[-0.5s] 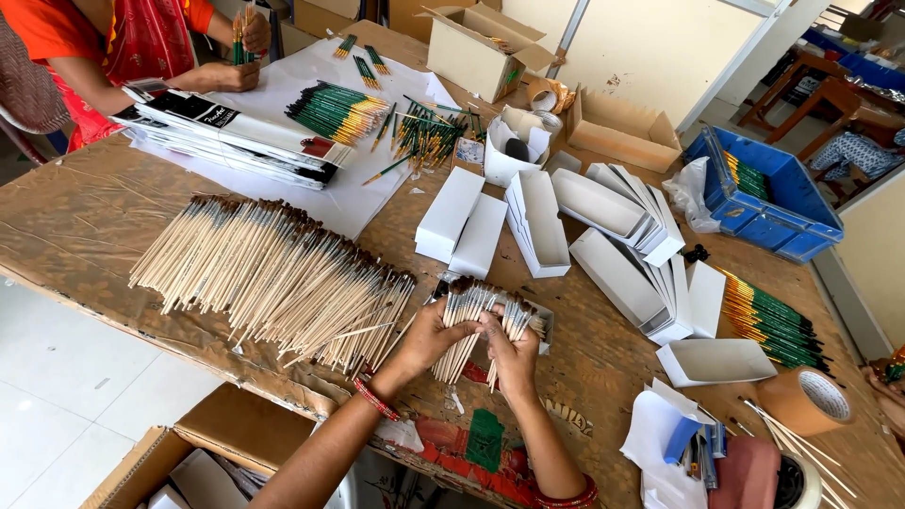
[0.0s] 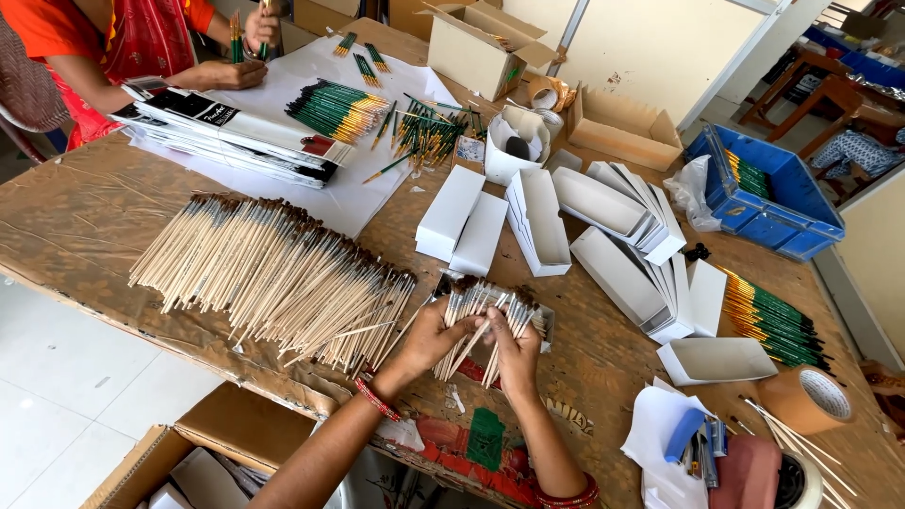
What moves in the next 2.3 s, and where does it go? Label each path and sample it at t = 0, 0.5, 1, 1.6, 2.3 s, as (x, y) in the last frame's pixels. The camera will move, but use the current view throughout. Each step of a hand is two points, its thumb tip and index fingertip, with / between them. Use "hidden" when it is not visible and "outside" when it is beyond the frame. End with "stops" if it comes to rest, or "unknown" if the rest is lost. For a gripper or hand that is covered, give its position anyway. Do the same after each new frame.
bunch of wooden-handled paintbrushes: (485, 322) (489, 324) (497, 333) (476, 299) (492, 298)
small bunch of wooden-handled paintbrushes: hidden hidden (450, 311) (395, 312) (412, 282)
left hand: (478, 322)/(476, 309) (478, 324)/(477, 313) (468, 306)/(472, 292) (414, 335)/(358, 290) (401, 289)/(396, 291)
right hand: (499, 315)/(495, 308) (494, 316)/(493, 307) (495, 317)/(498, 302) (492, 310)/(481, 293) (510, 306)/(511, 285)

